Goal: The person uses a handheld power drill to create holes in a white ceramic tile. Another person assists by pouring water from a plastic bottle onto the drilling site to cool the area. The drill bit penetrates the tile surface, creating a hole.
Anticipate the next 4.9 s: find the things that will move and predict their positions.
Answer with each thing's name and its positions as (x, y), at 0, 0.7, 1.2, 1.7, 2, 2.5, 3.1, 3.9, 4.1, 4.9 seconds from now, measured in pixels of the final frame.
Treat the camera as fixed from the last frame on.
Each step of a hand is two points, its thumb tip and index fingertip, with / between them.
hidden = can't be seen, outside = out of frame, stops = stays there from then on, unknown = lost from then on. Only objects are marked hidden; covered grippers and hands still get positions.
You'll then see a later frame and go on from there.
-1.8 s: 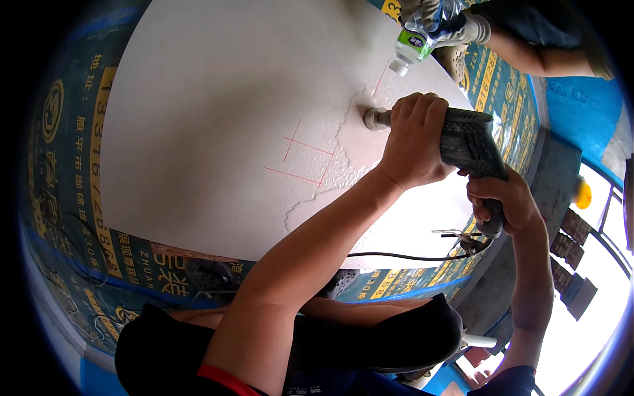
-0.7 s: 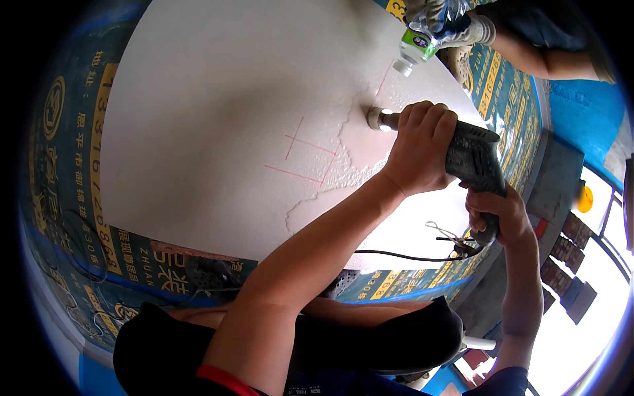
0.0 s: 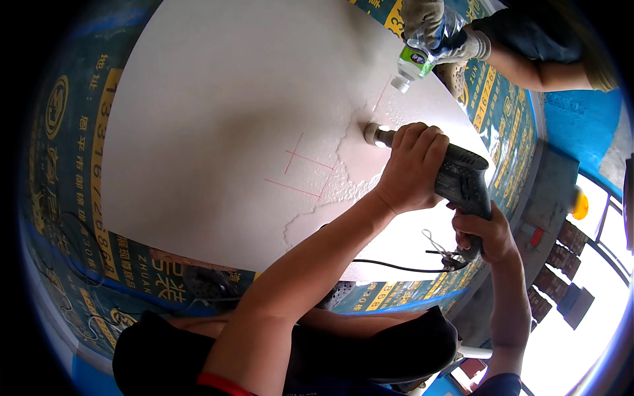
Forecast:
dark gray corded power drill: (457, 175) (452, 182) (446, 183) (442, 180) (440, 176) (442, 168) (450, 156) (461, 154) (464, 156) (464, 165)
left hand: (445, 178)/(448, 139) (443, 181)/(445, 143) (440, 184)/(442, 147) (438, 182)/(435, 140) (439, 178)/(433, 136) (442, 175)/(433, 126) (449, 171)/(436, 116) (456, 168)/(446, 119) (455, 168)/(448, 120) (452, 172)/(451, 129)
right hand: (458, 223)/(451, 208) (448, 227)/(444, 217) (443, 232)/(440, 221) (440, 230)/(437, 220) (439, 227)/(438, 220) (444, 219)/(443, 214) (456, 205)/(456, 203) (470, 197)/(466, 195) (473, 197)/(464, 192) (471, 208)/(460, 198)

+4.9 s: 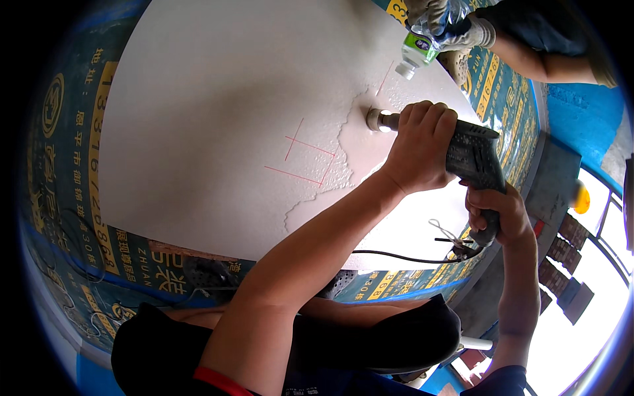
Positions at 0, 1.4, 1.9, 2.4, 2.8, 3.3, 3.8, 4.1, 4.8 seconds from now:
dark gray corded power drill: (469, 152) (464, 163) (461, 167) (457, 170) (454, 171) (451, 169) (450, 162) (450, 158) (452, 148)
left hand: (456, 160)/(456, 115) (451, 165)/(455, 126) (450, 167)/(454, 127) (448, 170)/(451, 129) (446, 170)/(449, 131) (446, 169)/(444, 128) (445, 164)/(441, 121) (449, 164)/(441, 118) (451, 161)/(440, 107)
right hand: (476, 196)/(464, 186) (466, 208)/(457, 196) (461, 211)/(456, 197) (453, 212)/(451, 202) (450, 215)/(448, 205) unknown

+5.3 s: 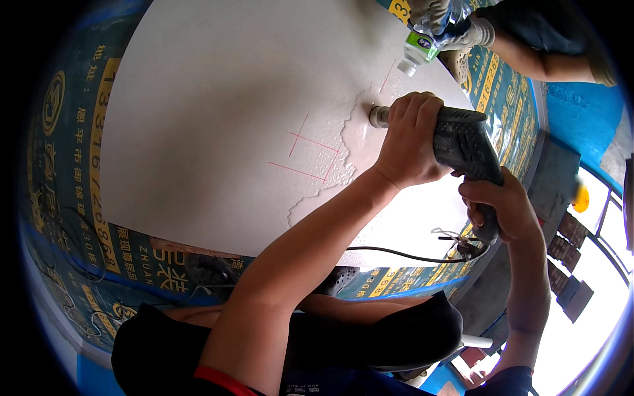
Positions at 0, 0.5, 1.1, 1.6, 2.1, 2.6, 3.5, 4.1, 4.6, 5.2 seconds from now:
dark gray corded power drill: (457, 140) (460, 137) (459, 140) (455, 140) (461, 138) (467, 142) (464, 154) (461, 158) (456, 162) (450, 163)
left hand: (454, 155)/(443, 100) (457, 155)/(446, 102) (454, 154)/(445, 102) (453, 153)/(441, 101) (458, 155)/(446, 101) (459, 153)/(452, 106) (457, 156)/(452, 116) (454, 160)/(451, 119) (451, 163)/(448, 121) (445, 163)/(444, 123)
right hand: (461, 188)/(463, 189) (467, 182)/(466, 185) (465, 188)/(461, 182) (461, 189)/(458, 183) (468, 185)/(465, 180) (474, 186)/(466, 177) (466, 198)/(460, 186) (461, 202)/(456, 193) (454, 209)/(452, 195) (447, 210)/(445, 204)

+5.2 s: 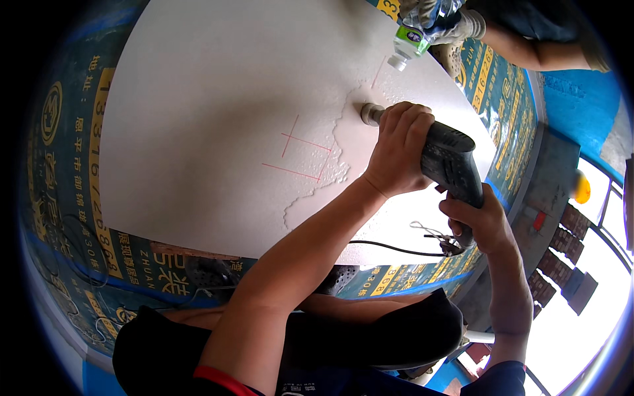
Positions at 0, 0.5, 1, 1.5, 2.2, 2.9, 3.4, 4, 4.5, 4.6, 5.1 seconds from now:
dark gray corded power drill: (444, 157) (441, 147) (447, 137) (448, 136) (446, 134) (453, 136) (456, 139) (455, 145) (453, 148) stops
left hand: (439, 158)/(435, 116) (443, 153)/(431, 105) (446, 148)/(431, 96) (444, 145)/(431, 95) (443, 145)/(429, 94) (450, 146)/(437, 97) (451, 149)/(440, 103) (450, 153)/(441, 107) stops
right hand: (442, 205)/(441, 199) (445, 197)/(444, 194) (453, 188)/(450, 182) (454, 185)/(451, 180) (454, 186)/(455, 180) (460, 185)/(454, 175) (463, 185)/(456, 176) (458, 192)/(452, 182) (454, 196)/(450, 187) stops

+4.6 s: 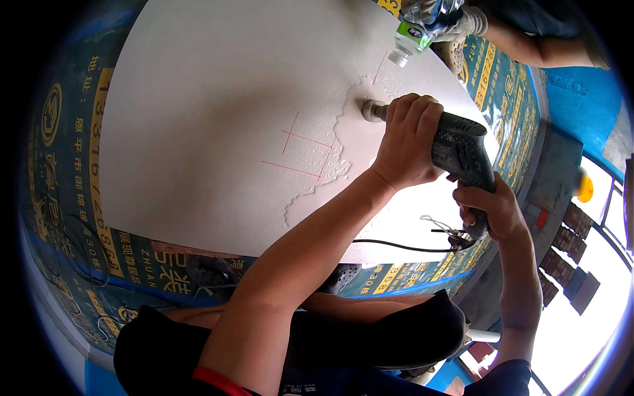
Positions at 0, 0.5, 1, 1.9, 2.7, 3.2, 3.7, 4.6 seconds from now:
left hand: (452, 150)/(443, 106) (451, 154)/(442, 107) (448, 154)/(441, 108) (447, 157)/(440, 111) (445, 156)/(439, 115) (444, 154)/(437, 108) (446, 154)/(434, 107) (446, 151)/(431, 102)
right hand: (456, 194)/(452, 185) (455, 196)/(451, 186) (453, 199)/(450, 186) (450, 200)/(447, 192) (446, 203)/(445, 195) (447, 199)/(444, 193) (445, 200)/(446, 189) (447, 194)/(444, 187)

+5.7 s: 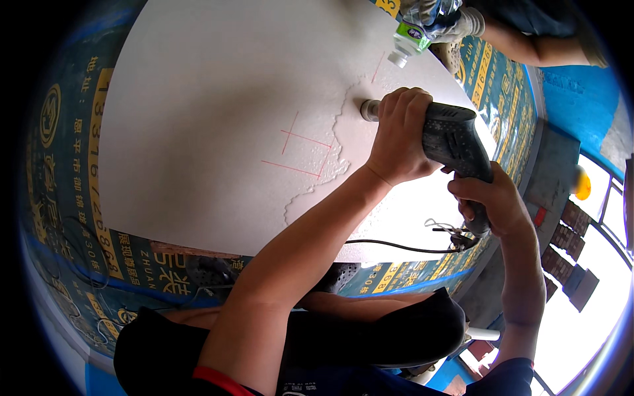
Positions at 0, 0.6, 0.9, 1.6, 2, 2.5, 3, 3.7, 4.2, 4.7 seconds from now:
dark gray corded power drill: (447, 135) (454, 135) (456, 135) (459, 141) (457, 144) (455, 149) (452, 153) (447, 159) (441, 154) (439, 145)
left hand: (445, 146)/(432, 95) (449, 147)/(440, 98) (451, 148)/(441, 99) (453, 153)/(444, 105) (452, 152)/(445, 108) (449, 156)/(445, 111) (446, 159)/(443, 113) (440, 158)/(440, 117) (439, 159)/(432, 114) (437, 150)/(428, 102)
right hand: (451, 186)/(448, 180) (460, 179)/(456, 177) (462, 180)/(456, 176) (463, 186)/(455, 177) (460, 190)/(453, 179) (457, 193)/(450, 181) (451, 197)/(446, 186) (443, 203)/(439, 193) (439, 203)/(436, 196) (440, 195)/(439, 192)

